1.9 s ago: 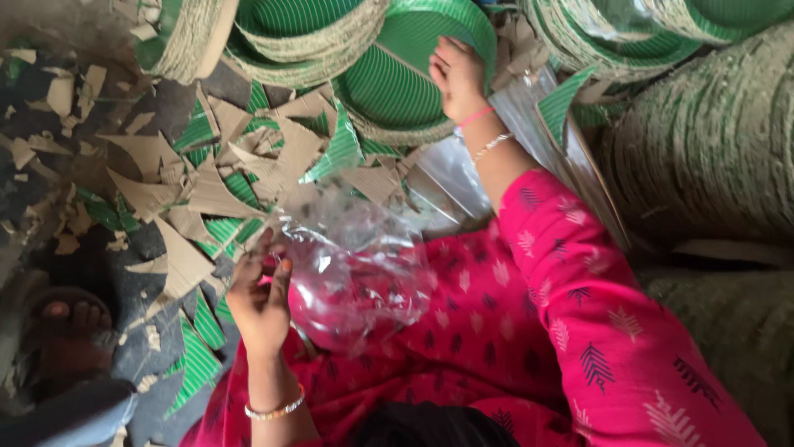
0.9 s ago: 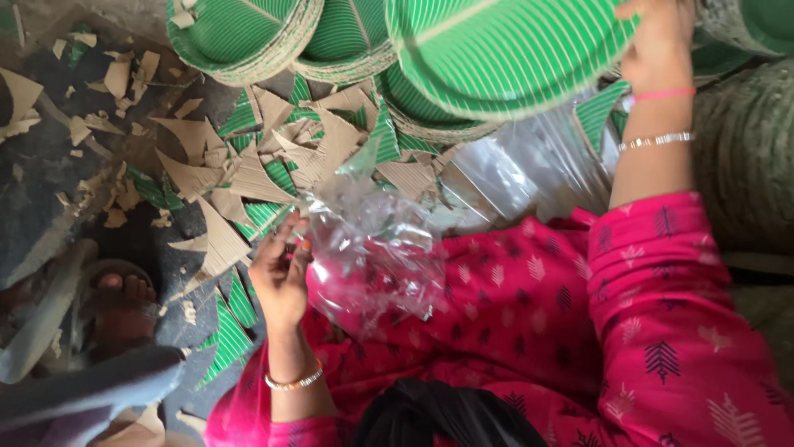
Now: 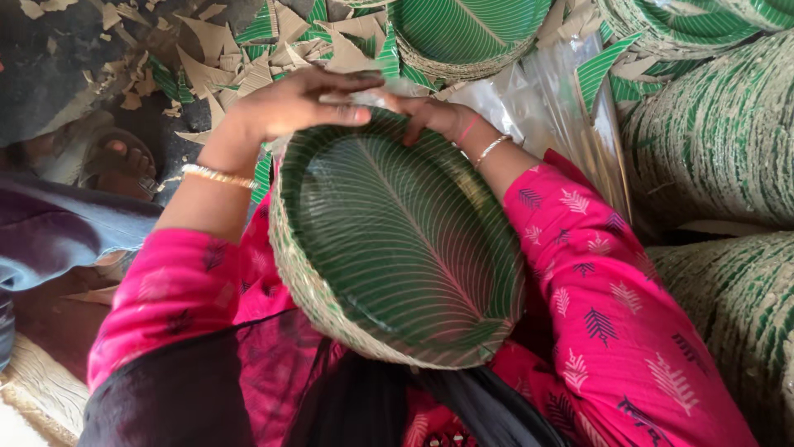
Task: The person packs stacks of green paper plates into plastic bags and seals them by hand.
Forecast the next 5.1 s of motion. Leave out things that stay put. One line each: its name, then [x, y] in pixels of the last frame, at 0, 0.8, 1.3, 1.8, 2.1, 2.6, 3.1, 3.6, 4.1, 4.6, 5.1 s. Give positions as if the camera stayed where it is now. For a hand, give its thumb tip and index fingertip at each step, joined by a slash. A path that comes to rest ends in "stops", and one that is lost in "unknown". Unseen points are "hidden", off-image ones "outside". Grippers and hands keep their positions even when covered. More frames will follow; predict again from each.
clear plastic bag: [372, 94] [370, 73] [346, 64] [394, 87] [396, 86] [383, 91] [409, 93] [394, 83] [393, 97] [379, 128] [379, 107]
stack of green paper plates: [397, 238] [389, 214] [400, 213] [400, 220] [397, 217] [399, 216] [411, 215] [406, 203] [408, 213] [367, 206] [369, 170]
left hand: [360, 122]/[376, 85] [339, 134]/[342, 109] [359, 134]/[383, 90] [364, 141]/[391, 89] [366, 139]/[392, 87] [367, 139]/[358, 50] [370, 133]/[361, 130] [329, 160]/[350, 123] [312, 189]/[330, 154] [269, 231]/[270, 187] [273, 217]/[277, 188]
right hand: [408, 143]/[368, 107] [443, 131]/[439, 35] [466, 78]/[473, 42] [417, 91]/[411, 87] [414, 92]/[393, 73] [436, 100]/[428, 97] [470, 114]/[448, 102] [480, 168]/[469, 152] [516, 165]/[517, 160] [482, 197]/[478, 197] [500, 183]/[503, 186]

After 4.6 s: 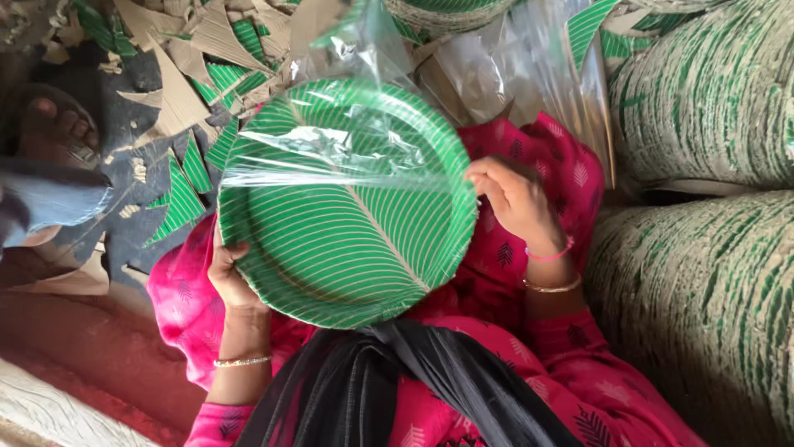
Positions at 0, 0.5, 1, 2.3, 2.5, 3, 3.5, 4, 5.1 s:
clear plastic bag: [354, 118] [350, 92] [333, 155] [384, 120] [413, 134] [401, 150] [443, 130] [376, 81] [419, 92]
stack of green paper plates: [347, 202] [345, 162] [338, 143] [383, 143] [395, 149] [387, 152] [430, 137] [382, 92] [419, 117]
left hand: [243, 249]/[234, 196] [244, 230]/[242, 195] [278, 192]/[242, 179] [253, 70]/[268, 68] [276, 105]/[293, 92] [370, 161]/[288, 79] [378, 159]/[376, 123] [277, 77]/[288, 104] [339, 202]/[308, 123]
right hand: [474, 186]/[469, 185] [490, 167]/[492, 170] [407, 259]/[409, 256] [375, 139]/outside [353, 120]/[339, 57] [375, 124]/[371, 125] [330, 188]/[318, 169] [581, 90]/outside outside

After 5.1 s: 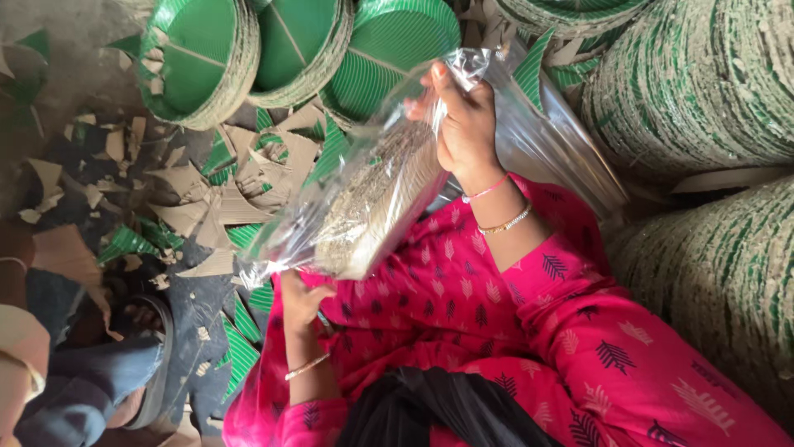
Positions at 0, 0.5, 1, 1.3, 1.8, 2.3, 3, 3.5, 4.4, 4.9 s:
clear plastic bag: [372, 180] [368, 173] [325, 173] [318, 196] [313, 184] [334, 185] [332, 205] [352, 209] [276, 262] [353, 263]
stack of green paper plates: [378, 199] [374, 185] [337, 191] [320, 206] [326, 197] [341, 200] [337, 213] [355, 211] [279, 259] [357, 258]
left hand: [332, 287]/[298, 227] [275, 222]/[291, 215] [224, 211]/[239, 202] [220, 223]/[224, 212] [248, 258]/[231, 202] [275, 209]/[287, 181] [220, 231]/[249, 214] [233, 209]/[249, 212] [307, 156]/[319, 165] [207, 185]/[212, 203]
right hand: [440, 68]/[431, 72] [466, 65]/[471, 60] [413, 176]/[397, 114] [342, 186]/[338, 165] [373, 135]/[370, 133] [374, 143]/[369, 142] [419, 99]/[396, 99] [422, 106]/[429, 99] [315, 364]/[323, 353] [334, 44]/[357, 76]

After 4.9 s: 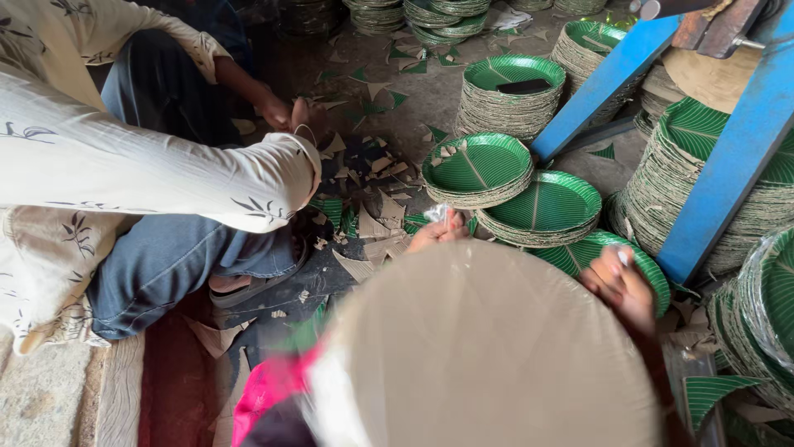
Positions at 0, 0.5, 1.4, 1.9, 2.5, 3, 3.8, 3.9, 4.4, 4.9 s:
clear plastic bag: [484, 354] [523, 266] [561, 280] [598, 147] [610, 214] [534, 187] [475, 374] [467, 348] [483, 388] [490, 199]
stack of green paper plates: [490, 354] [523, 266] [561, 280] [598, 147] [610, 214] [534, 187] [467, 370] [467, 348] [486, 390] [513, 204]
left hand: [462, 233]/[455, 241] [455, 208]/[458, 210] [447, 260]/[451, 241] [479, 200]/[486, 201] [426, 256]/[426, 268] [421, 192]/[418, 201] [416, 262]/[423, 272] [433, 235]/[441, 241] [408, 244]/[419, 246] [422, 195]/[433, 193]
right hand: [620, 249]/[617, 271] [635, 254]/[624, 261] [589, 305]/[586, 311] [649, 245]/[634, 246] [678, 351]/[661, 347] [646, 265]/[639, 276] [588, 309]/[589, 318] [583, 268]/[578, 281] [591, 319]/[591, 326] [618, 267]/[615, 264]

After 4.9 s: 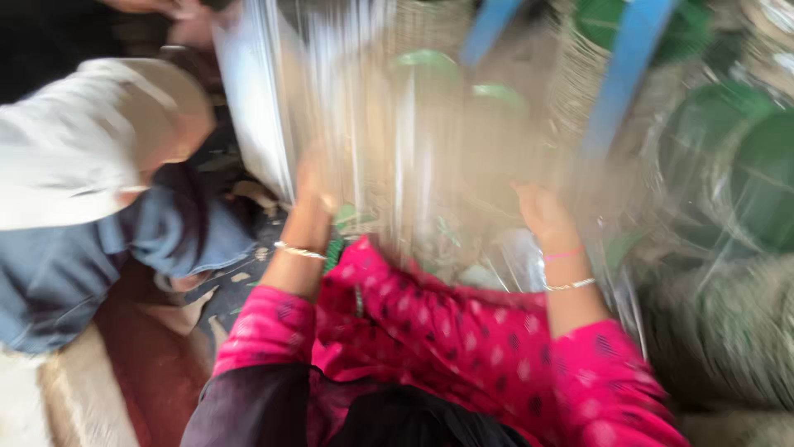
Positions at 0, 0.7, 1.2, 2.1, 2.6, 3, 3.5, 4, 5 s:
clear plastic bag: [416, 118] [425, 247] [449, 280] [465, 38] [417, 145] [434, 211] [453, 227] [449, 224] [454, 234]
stack of green paper plates: [440, 118] [428, 247] [452, 278] [465, 38] [417, 145] [434, 211] [453, 227] [449, 224] [454, 234]
left hand: [343, 130]/[354, 126] [351, 165]/[365, 158] [347, 180]/[357, 171] [343, 154]/[350, 140] [377, 195]/[388, 190] [391, 248]/[399, 244] [415, 276]/[421, 275] [423, 281]/[431, 278] [435, 290]/[442, 288]
right hand: [551, 157]/[548, 155] [520, 159]/[515, 168] [518, 181]/[520, 171] [535, 164]/[534, 170] [507, 167]/[504, 174] [512, 183]/[508, 190] [501, 190]/[497, 194] [492, 197]/[495, 193] [497, 216]/[500, 211]

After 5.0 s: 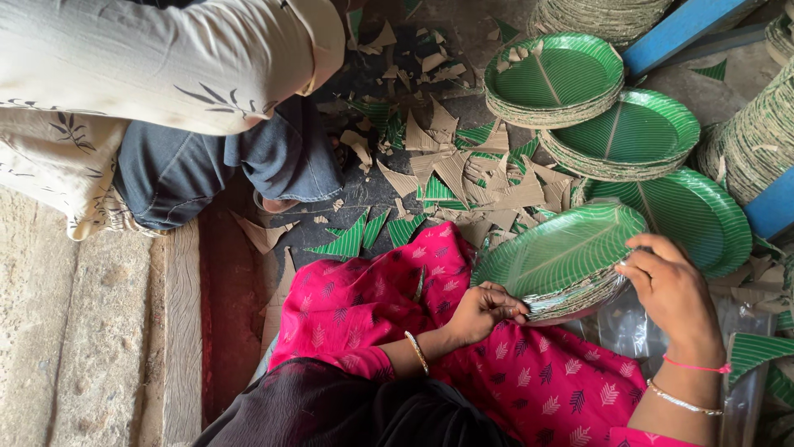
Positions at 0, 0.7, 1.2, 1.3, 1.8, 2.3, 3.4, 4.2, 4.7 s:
clear plastic bag: [561, 263] [562, 266] [559, 272] [556, 272] [556, 281] [555, 280] [563, 255] [567, 256] [557, 269]
stack of green paper plates: [561, 263] [562, 266] [559, 272] [556, 272] [556, 281] [555, 280] [563, 255] [567, 256] [557, 269]
left hand: [515, 311]/[523, 312] [513, 309]/[520, 310] [510, 325]/[522, 326] [508, 329]/[520, 329] [505, 339]/[519, 340] [500, 328]/[511, 327] [494, 325]/[507, 325] [512, 325]/[525, 326] [515, 325]/[527, 326]
right hand: [623, 265]/[628, 261] [623, 266]/[620, 260] [624, 259]/[631, 264] [627, 260]/[635, 267] [635, 283]/[642, 287] [640, 284]/[639, 279] [618, 265]/[628, 258] [644, 257]/[646, 255] unknown

